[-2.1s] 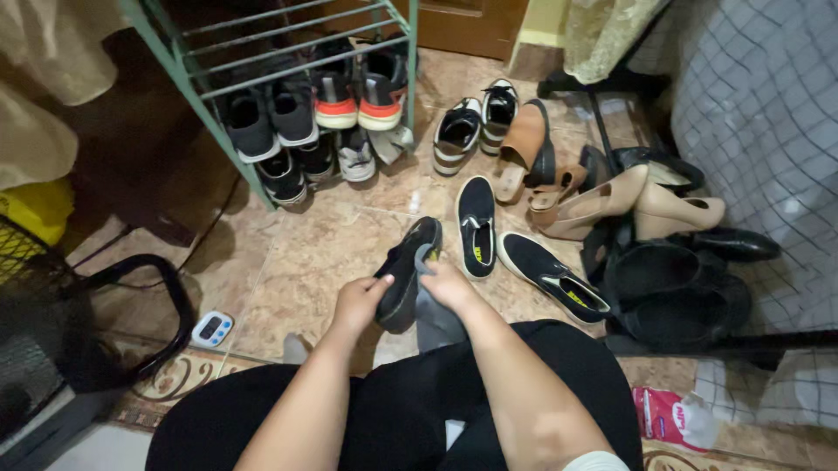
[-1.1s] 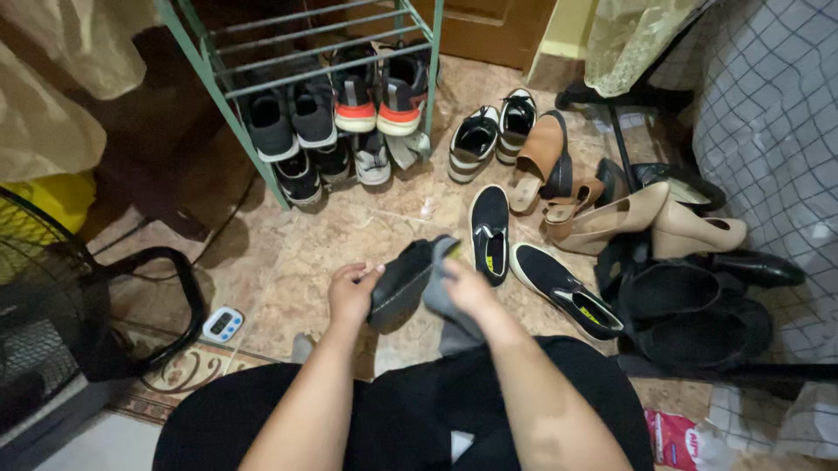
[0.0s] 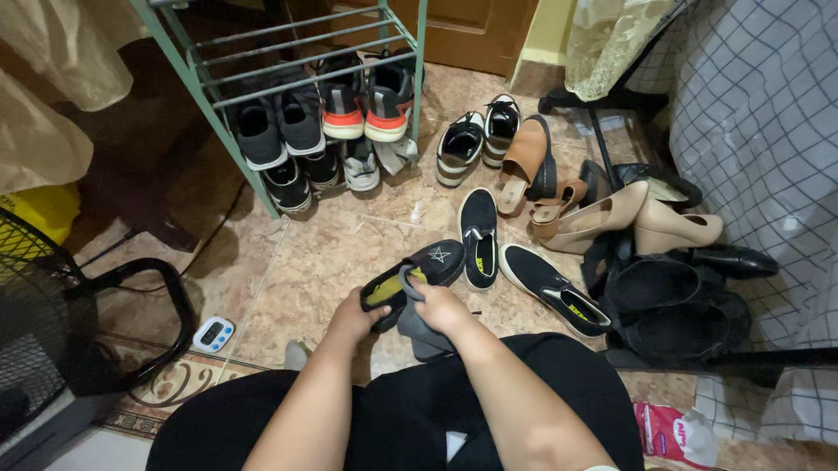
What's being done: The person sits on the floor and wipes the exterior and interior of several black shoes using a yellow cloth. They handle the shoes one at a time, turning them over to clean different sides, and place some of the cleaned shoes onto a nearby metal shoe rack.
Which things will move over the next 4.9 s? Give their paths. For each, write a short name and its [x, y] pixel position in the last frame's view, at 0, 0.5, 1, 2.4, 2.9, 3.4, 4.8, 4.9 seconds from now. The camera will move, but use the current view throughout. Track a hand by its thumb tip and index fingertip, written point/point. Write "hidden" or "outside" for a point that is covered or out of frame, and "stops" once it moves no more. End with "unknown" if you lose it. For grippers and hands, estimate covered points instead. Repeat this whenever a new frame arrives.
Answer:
grey and yellow cloth: [422, 321] [418, 318] [404, 326] [431, 321] [420, 323] [383, 299] [427, 317] [420, 315]
left hand: [387, 310]/[366, 291] [371, 278]/[372, 290] [370, 283]/[377, 284] [370, 274]/[392, 282] [362, 273]/[388, 282] [360, 272]/[388, 284] [375, 275]/[396, 282] [376, 278]/[394, 285]
right hand: [418, 304]/[408, 276] [418, 301]/[412, 278] [400, 319]/[387, 295] [425, 296]/[422, 278] [424, 291]/[424, 271] [383, 323]/[372, 299] [431, 286]/[430, 271] [413, 299]/[408, 278]

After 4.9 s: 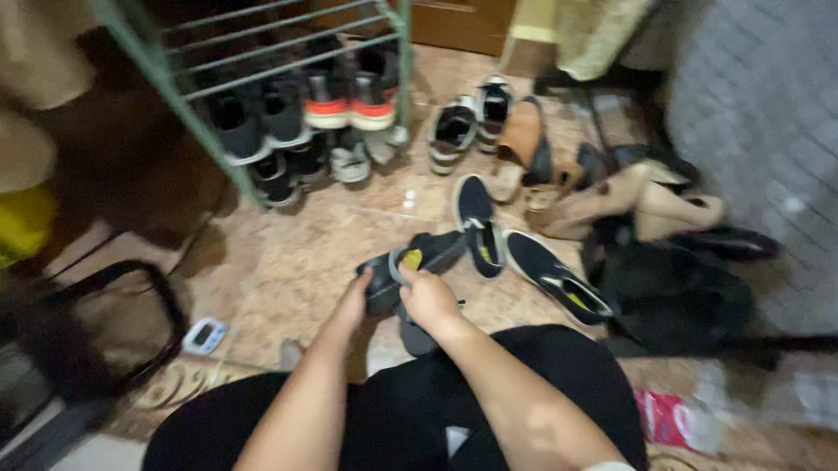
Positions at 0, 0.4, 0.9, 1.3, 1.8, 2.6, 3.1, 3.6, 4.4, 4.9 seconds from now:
grey and yellow cloth: [412, 307] [412, 309] [381, 305] [430, 305] [387, 314] [396, 315] [409, 301] [430, 305] [434, 303] [409, 309]
left hand: [367, 269]/[386, 276] [364, 265]/[383, 276] [362, 263]/[378, 273] [362, 264]/[382, 271] [363, 262]/[376, 274] [356, 263]/[368, 280] [365, 263]/[382, 285] [363, 263]/[378, 285] [368, 262]/[384, 281] [358, 265]/[376, 279]
right hand: [405, 292]/[399, 270] [421, 277]/[420, 258] [377, 314]/[368, 297] [440, 270]/[438, 252] [390, 302]/[377, 283] [397, 298]/[385, 280] [405, 299]/[394, 275] [438, 267]/[435, 252] [439, 265]/[436, 250] [415, 280]/[411, 266]

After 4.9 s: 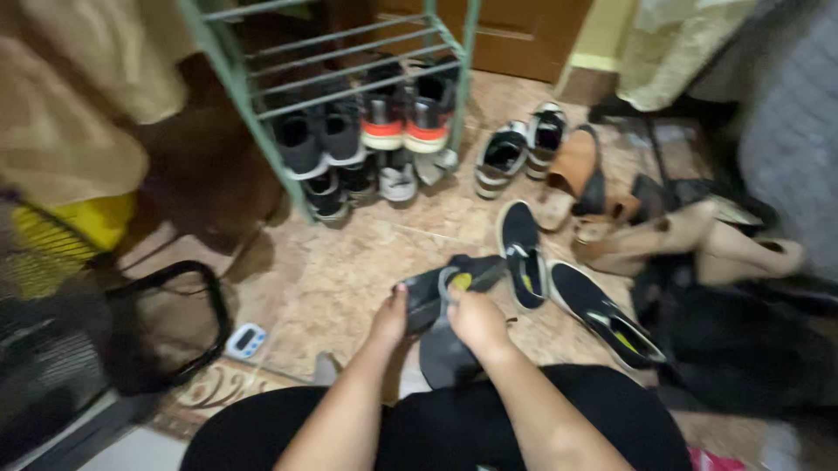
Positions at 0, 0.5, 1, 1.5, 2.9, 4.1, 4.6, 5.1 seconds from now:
grey and yellow cloth: [446, 338] [428, 336] [466, 337] [459, 337] [423, 349] [484, 328] [450, 339] [485, 334]
left hand: [398, 287]/[413, 303] [402, 286]/[410, 303] [402, 285]/[421, 306] [403, 285]/[413, 306] [404, 283]/[409, 298] [404, 286]/[402, 297] [402, 285]/[400, 292] [408, 292]/[388, 278]
right hand: [455, 309]/[451, 294] [421, 337]/[412, 317] [465, 307]/[465, 293] [468, 298]/[469, 285] [427, 341]/[415, 330] [498, 289]/[498, 278] [458, 310]/[457, 292] [493, 302]/[497, 284]

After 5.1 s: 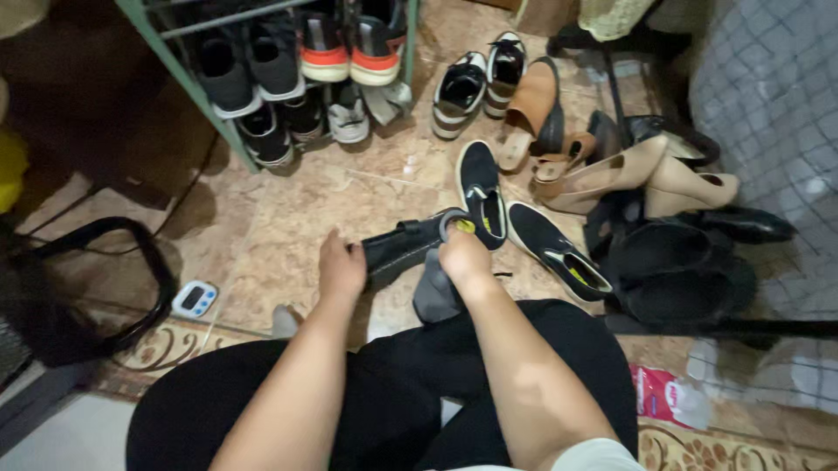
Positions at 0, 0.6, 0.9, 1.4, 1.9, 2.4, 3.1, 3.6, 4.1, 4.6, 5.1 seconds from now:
black loafer with white star: [406, 249] [391, 262] [395, 262] [391, 263] [372, 225] [375, 222] [381, 207] [420, 188] [376, 188] [402, 209] [384, 194]
grey and yellow cloth: [439, 277] [447, 279] [435, 287] [431, 286] [424, 220] [437, 212] [447, 203] [448, 222] [413, 222] [431, 251] [442, 254]
yellow insole: hidden [376, 268] [369, 269] [357, 270] [351, 253] hidden hidden [397, 218] [357, 212] [379, 227] [376, 229]
left hand: [358, 240]/[336, 227] [387, 294]/[375, 284] [393, 244]/[393, 251] [401, 249]/[411, 251] [397, 236]/[391, 242] [412, 247]/[406, 251] [425, 249]/[416, 245] [368, 226]/[368, 182] [336, 221]/[333, 185] [354, 223]/[360, 197] [352, 223]/[353, 216]
right hand: [446, 245]/[449, 227] [460, 245]/[462, 235] [442, 260]/[441, 244] [440, 267]/[438, 241] [423, 238]/[427, 207] [414, 245]/[439, 204] [436, 209]/[419, 199] [446, 228]/[469, 198] [410, 228]/[417, 205] [447, 220]/[456, 191] [441, 217]/[453, 204]

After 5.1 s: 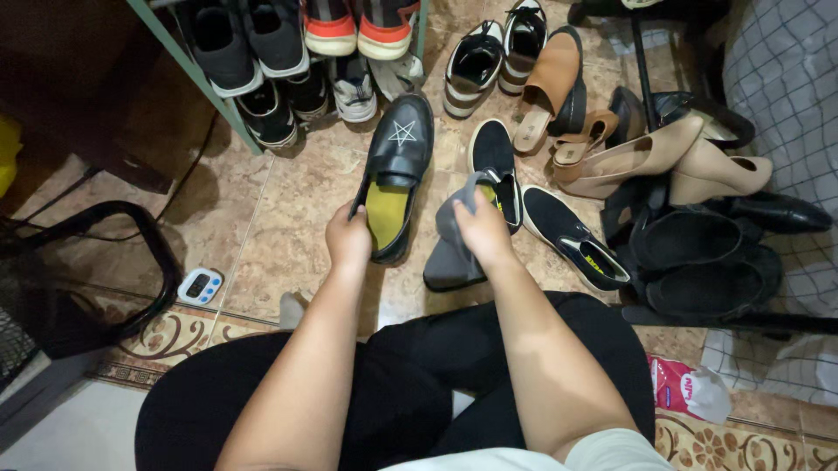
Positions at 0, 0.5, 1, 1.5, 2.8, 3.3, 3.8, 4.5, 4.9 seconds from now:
black loafer with white star: [395, 177] [409, 217] [428, 242] [439, 238] [444, 238] [448, 244] [447, 243] [455, 247] [459, 249]
grey and yellow cloth: [456, 242] [441, 275] [464, 284] [455, 290] stops
yellow insole: [386, 213] [394, 234] [397, 256] [403, 250] [408, 254] [410, 252] [411, 247] [430, 242] [439, 245]
left hand: [361, 207]/[362, 200] [373, 221]/[376, 214] [390, 269]/[376, 251] [388, 263]/[391, 230] [391, 263]/[393, 235] [389, 257]/[392, 238] [392, 256]/[395, 239] [403, 255]/[408, 244] [401, 257]/[408, 249]
right hand: [456, 203]/[468, 188] [433, 224]/[433, 214] [411, 275]/[397, 246] [410, 265]/[404, 234] [420, 239]/[418, 241] [426, 239]/[421, 236] [415, 261]/[402, 248] [401, 253]/[405, 249] [400, 255]/[406, 252]

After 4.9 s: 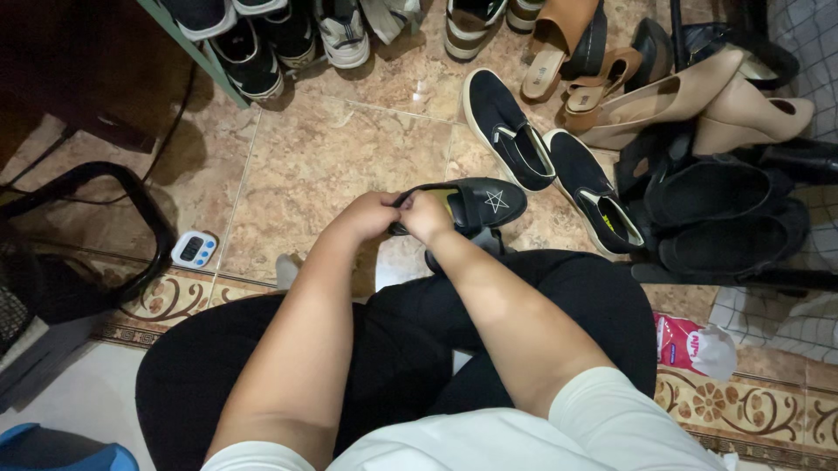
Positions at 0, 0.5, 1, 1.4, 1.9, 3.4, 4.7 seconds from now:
black loafer with white star: [461, 207] [459, 208] [459, 206] [450, 209] [444, 205] [446, 212] [446, 212]
yellow insole: [440, 203] [439, 204] [425, 212] [455, 202] [453, 203] [460, 203] [475, 211]
left hand: [399, 216]/[407, 208] [400, 215]/[405, 214] [400, 208]/[403, 206] [393, 204]/[401, 196] [394, 212]/[380, 205] [449, 257]/[444, 207] [454, 267]/[450, 268]
right hand: [399, 213]/[405, 210] [401, 212]/[408, 208] [425, 202]/[430, 205] [467, 190]/[464, 198] [468, 202]/[465, 203] [469, 191]/[470, 194] [416, 212]/[423, 215]

